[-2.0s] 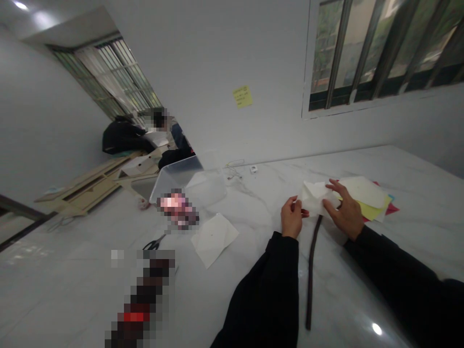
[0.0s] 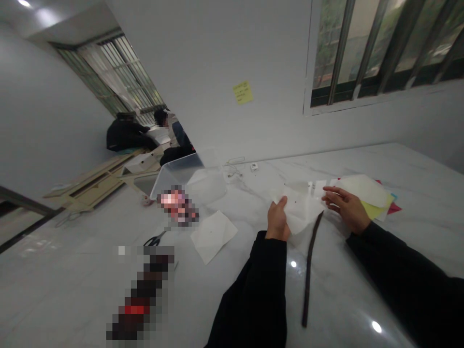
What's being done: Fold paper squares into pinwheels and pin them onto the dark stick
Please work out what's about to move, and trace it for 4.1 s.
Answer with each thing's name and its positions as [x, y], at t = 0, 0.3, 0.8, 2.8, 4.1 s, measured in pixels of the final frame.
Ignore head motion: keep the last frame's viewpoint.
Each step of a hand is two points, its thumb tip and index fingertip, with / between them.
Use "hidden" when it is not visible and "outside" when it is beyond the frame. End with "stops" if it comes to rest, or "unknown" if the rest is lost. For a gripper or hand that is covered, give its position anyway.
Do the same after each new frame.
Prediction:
white paper square: [296, 206] [236, 210] [211, 229] [213, 234] [213, 234]
white paper square: [365, 189] [365, 189] [365, 189] [306, 205] [294, 217]
left hand: [288, 198]/[287, 189] [241, 222]/[238, 199] [234, 225]/[226, 215] [283, 211]/[282, 203] [286, 215]/[284, 208]
right hand: [327, 194]/[323, 190] [326, 193]/[322, 194] [321, 197]/[318, 200] [317, 199]/[311, 202] [319, 197]/[304, 207]

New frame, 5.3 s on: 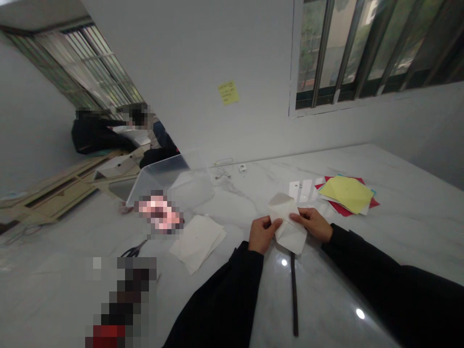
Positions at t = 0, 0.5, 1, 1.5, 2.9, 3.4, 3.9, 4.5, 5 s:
white paper square: [288, 222] [287, 224] [288, 227] [288, 228] [290, 228] [291, 227] [292, 222] [293, 212] [291, 214]
left hand: [283, 220]/[283, 222] [283, 220]/[284, 222] [284, 222]/[285, 223] [285, 222]/[285, 221] [276, 215]/[274, 221] [280, 217]/[276, 227] [280, 218]/[278, 216] [289, 231]/[291, 226] [286, 225]/[281, 221]
right hand: [291, 217]/[286, 220] [289, 220]/[285, 220] [288, 222]/[287, 227] [288, 223]/[288, 229] [288, 226]/[285, 229] [288, 222]/[286, 225] [290, 217]/[289, 221] [292, 211]/[290, 212] [289, 216]/[286, 216]

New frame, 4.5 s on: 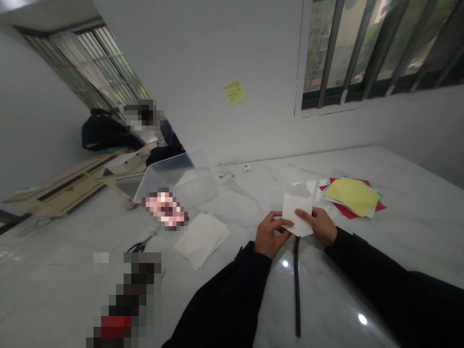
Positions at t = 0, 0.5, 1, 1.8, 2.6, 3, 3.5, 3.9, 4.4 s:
white paper square: [297, 212] [295, 214] [293, 215] [288, 215] [291, 215] [294, 212] [294, 212] [294, 210] [293, 216]
left hand: [293, 230]/[295, 226] [290, 225]/[285, 221] [289, 223]/[278, 206] [285, 219]/[282, 218] [286, 219]/[283, 219] [280, 214]/[279, 221] [279, 213]/[275, 224] [279, 213]/[275, 225] [280, 215]/[279, 220]
right hand: [297, 211]/[294, 212] [293, 216]/[290, 216] [292, 220]/[287, 218] [292, 216]/[296, 227] [291, 222]/[287, 220] [293, 218]/[294, 222] [294, 217]/[293, 220] [294, 216]/[294, 221] [291, 225]/[288, 222]

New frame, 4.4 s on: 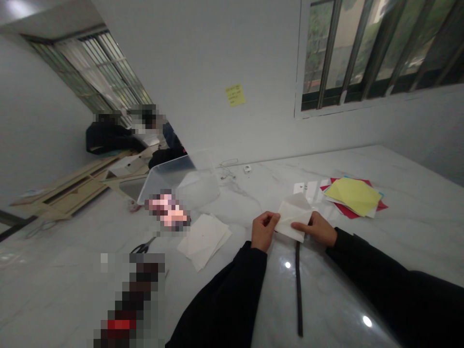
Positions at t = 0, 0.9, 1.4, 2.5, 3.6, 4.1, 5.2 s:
white paper square: [294, 217] [288, 214] [288, 220] [290, 222] [292, 229] [291, 227] [288, 224]
left hand: [281, 215]/[280, 220] [283, 217]/[281, 213] [288, 221]/[285, 213] [290, 224]/[287, 216] [293, 228]/[291, 225] [292, 227]/[290, 223] [290, 224]/[288, 219]
right hand: [293, 225]/[289, 222] [315, 197]/[295, 205] [293, 218]/[289, 219] [293, 221]/[287, 217] [299, 212]/[291, 217] [296, 216]/[294, 227] [293, 222]/[287, 224]

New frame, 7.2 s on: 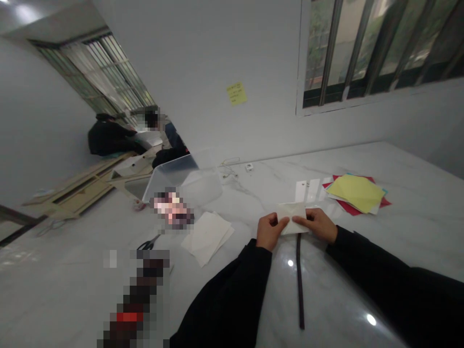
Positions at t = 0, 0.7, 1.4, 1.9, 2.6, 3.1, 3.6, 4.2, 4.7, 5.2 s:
white paper square: [291, 217] [290, 217] [290, 219] [293, 220] [300, 199] [299, 204] stops
right hand: [294, 218]/[291, 220] [291, 219]/[288, 220] [308, 183]/[310, 183] [312, 187]/[313, 188] [318, 197]/[316, 195] [318, 196]/[316, 194] [318, 194]/[318, 194] [310, 199]/[308, 199] [310, 197]/[310, 198] [305, 203]/[305, 203]

